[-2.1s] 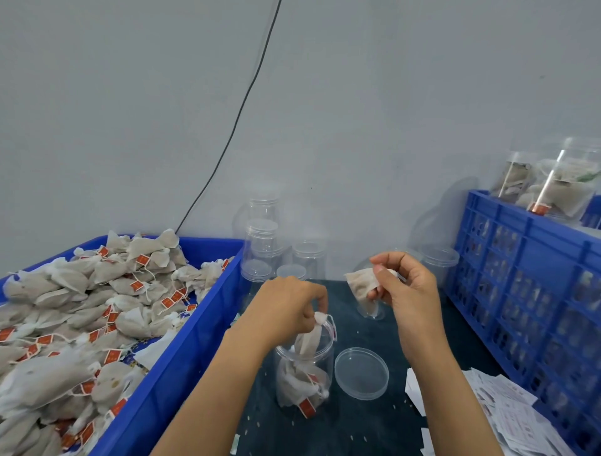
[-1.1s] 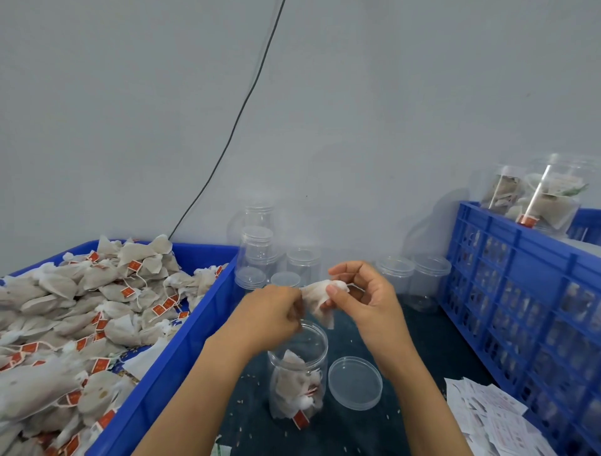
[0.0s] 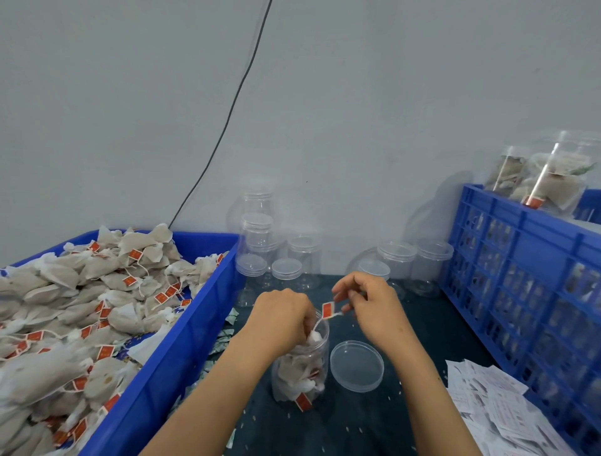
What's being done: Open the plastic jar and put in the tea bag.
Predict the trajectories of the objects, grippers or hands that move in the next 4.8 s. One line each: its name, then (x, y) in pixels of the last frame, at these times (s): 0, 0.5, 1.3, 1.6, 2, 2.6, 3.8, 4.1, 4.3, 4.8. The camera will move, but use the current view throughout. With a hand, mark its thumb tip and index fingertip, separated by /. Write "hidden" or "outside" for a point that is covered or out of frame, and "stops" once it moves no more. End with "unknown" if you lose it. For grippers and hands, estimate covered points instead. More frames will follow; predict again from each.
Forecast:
white tea bag with red tag: (309, 344) (300, 353) (303, 355) (303, 355) (303, 355) (303, 355) hidden hidden hidden hidden
small green sachet: hidden hidden hidden hidden (222, 394) (266, 311) hidden hidden hidden hidden
left hand: (301, 319)/(310, 324) (294, 326)/(312, 334) (220, 386)/(231, 365) (190, 395)/(208, 367) (213, 397)/(224, 385) (266, 315)/(265, 320) (319, 346)/(276, 299) (326, 381)/(278, 321) (327, 386)/(282, 329) (328, 389)/(285, 333)
right hand: (356, 292)/(334, 294) (350, 312)/(327, 313) (356, 302)/(335, 307) (360, 301)/(339, 304) (355, 302)/(337, 307) (358, 301)/(340, 306) (418, 333)/(400, 328) (405, 375)/(405, 362) (395, 399)/(402, 373) (417, 380)/(418, 391)

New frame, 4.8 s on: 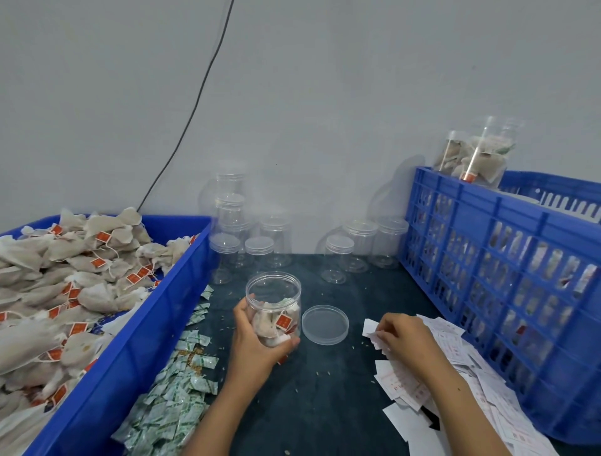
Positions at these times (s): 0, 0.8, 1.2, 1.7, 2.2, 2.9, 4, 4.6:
clear plastic jar: (274, 313) (275, 314) (282, 313) (282, 314) (281, 314) (283, 311) (289, 313) (298, 314)
clear round jar lid: (325, 324) (325, 324) (325, 324) (325, 324) (325, 324) (323, 325) (327, 300) (328, 300)
white printed paper slip: (373, 330) (378, 321) (329, 276) (283, 313) (279, 322) hidden hidden hidden
left hand: (300, 342)/(259, 296) (300, 342)/(260, 296) (304, 348)/(266, 294) (305, 346)/(267, 291) (305, 347)/(267, 293) (305, 350)/(268, 297) (303, 348)/(274, 291) (274, 317)/(269, 291)
right hand: (377, 331)/(378, 339) (390, 309)/(385, 318) (343, 262)/(337, 262) (293, 290)/(281, 292) (285, 295)/(269, 300) (306, 349)/(328, 292) (301, 330)/(339, 249) (303, 308)/(316, 265)

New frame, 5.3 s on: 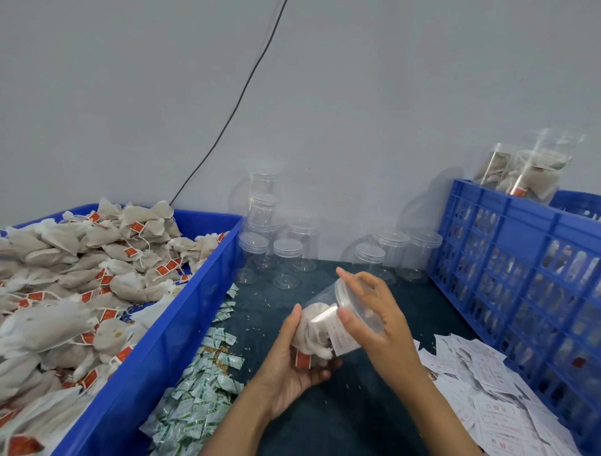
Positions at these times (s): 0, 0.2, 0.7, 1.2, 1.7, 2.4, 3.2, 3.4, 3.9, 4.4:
clear plastic jar: (331, 325) (325, 322) (327, 315) (322, 316) (312, 304) (341, 316) (524, 171) (579, 156) (591, 171) outside
clear round jar lid: (358, 307) (360, 303) (352, 295) (352, 301) (323, 269) (351, 278) (552, 120) outside outside outside
white printed paper slip: (342, 334) (344, 332) (334, 324) (330, 328) (318, 304) (346, 314) (531, 165) (587, 148) (597, 163) outside
left hand: (307, 306)/(341, 330) (309, 310)/(332, 317) (298, 302)/(332, 317) (293, 304)/(318, 309) (279, 298)/(326, 306) (303, 314)/(335, 320) (510, 186)/(485, 180) (576, 171)/(531, 154) (591, 184)/(549, 172) (575, 185)/(594, 163)
right hand: (334, 309)/(335, 271) (340, 293)/(344, 265) (336, 308)/(362, 263) (330, 313)/(357, 283) (311, 332)/(362, 266) (329, 321)/(372, 251) (519, 127)/(570, 95) (576, 111)/outside (582, 133)/outside outside

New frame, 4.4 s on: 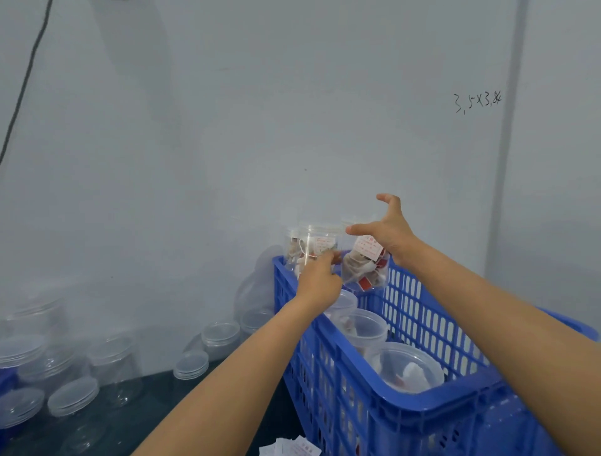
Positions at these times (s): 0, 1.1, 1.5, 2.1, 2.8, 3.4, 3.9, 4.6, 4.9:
clear plastic jar: (222, 342) (222, 342) (222, 342) (222, 342) (222, 342) (222, 342) (222, 354) (198, 353) (136, 446)
clear round jar lid: (221, 331) (221, 331) (221, 331) (221, 331) (221, 331) (221, 331) (222, 333) (196, 321) (140, 412)
left hand: (331, 275)/(342, 252) (399, 344)/(401, 352) (397, 329)/(410, 345) (285, 280)/(302, 263) (124, 427)/(134, 405) (215, 342)/(210, 319) (225, 346)/(213, 322) (190, 337)/(179, 312) outside/(120, 400)
right hand: (345, 230)/(375, 199) (422, 374)/(422, 380) unknown

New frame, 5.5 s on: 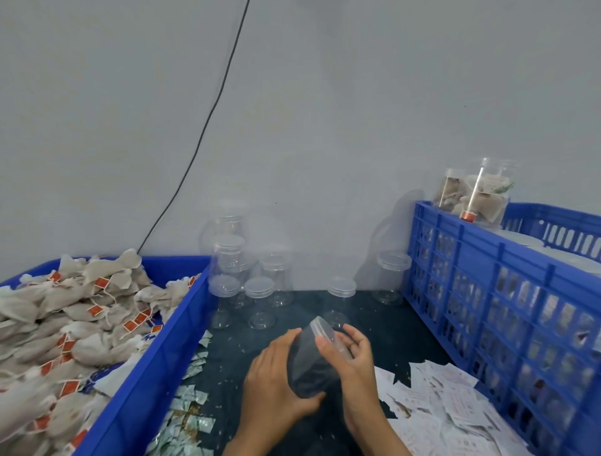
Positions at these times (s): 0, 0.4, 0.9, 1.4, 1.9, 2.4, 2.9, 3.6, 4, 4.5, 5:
clear plastic jar: (315, 359) (315, 363) (303, 363) (308, 367) (309, 372) (311, 377) (310, 379) (299, 406) (309, 380) (284, 374) (274, 375)
clear round jar lid: (331, 341) (335, 347) (316, 344) (324, 347) (329, 356) (331, 363) (330, 365) (327, 368) (334, 363) (348, 370) (326, 395)
left hand: (327, 397)/(302, 329) (325, 402)/(309, 333) (320, 403)/(293, 332) (323, 409)/(299, 333) (323, 412)/(301, 334) (320, 418)/(309, 338) (319, 417)/(302, 340) (297, 408)/(312, 381) (325, 418)/(309, 336) (305, 394)/(273, 331) (298, 399)/(267, 338)
right hand: (315, 346)/(338, 321) (314, 350)/(327, 324) (324, 350)/(338, 310) (312, 361)/(345, 310) (315, 367)/(339, 314) (308, 365)/(333, 316) (320, 353)/(339, 311) (325, 386)/(324, 317) (322, 355)/(329, 322) (362, 345)/(344, 345) (337, 382)/(323, 368)

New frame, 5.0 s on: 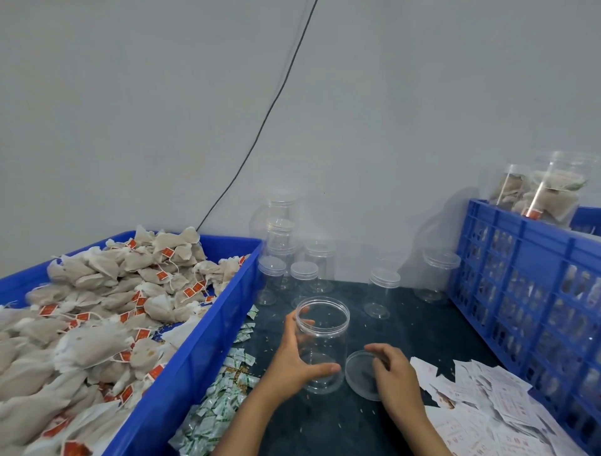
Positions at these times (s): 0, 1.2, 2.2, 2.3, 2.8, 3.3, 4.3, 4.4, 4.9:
bunch of white tea bags: hidden (104, 332) (92, 333) (100, 338) (133, 332) (108, 350) (122, 346) (120, 345) (112, 363)
left hand: (341, 372)/(314, 313) (100, 328)/(112, 313) (103, 306)/(96, 312) (111, 321)/(109, 316) (107, 403)/(104, 398) (92, 351)/(84, 353) (11, 433)/(31, 400) (47, 403)/(51, 381) (96, 328)/(97, 302)
right hand: (378, 366)/(365, 350) (151, 311)/(120, 315) (86, 351)/(114, 302) (82, 352)/(101, 322) (143, 307)/(129, 330) (80, 330)/(88, 351) (119, 323)/(125, 344) (115, 323)/(123, 338) (113, 343)/(102, 358)

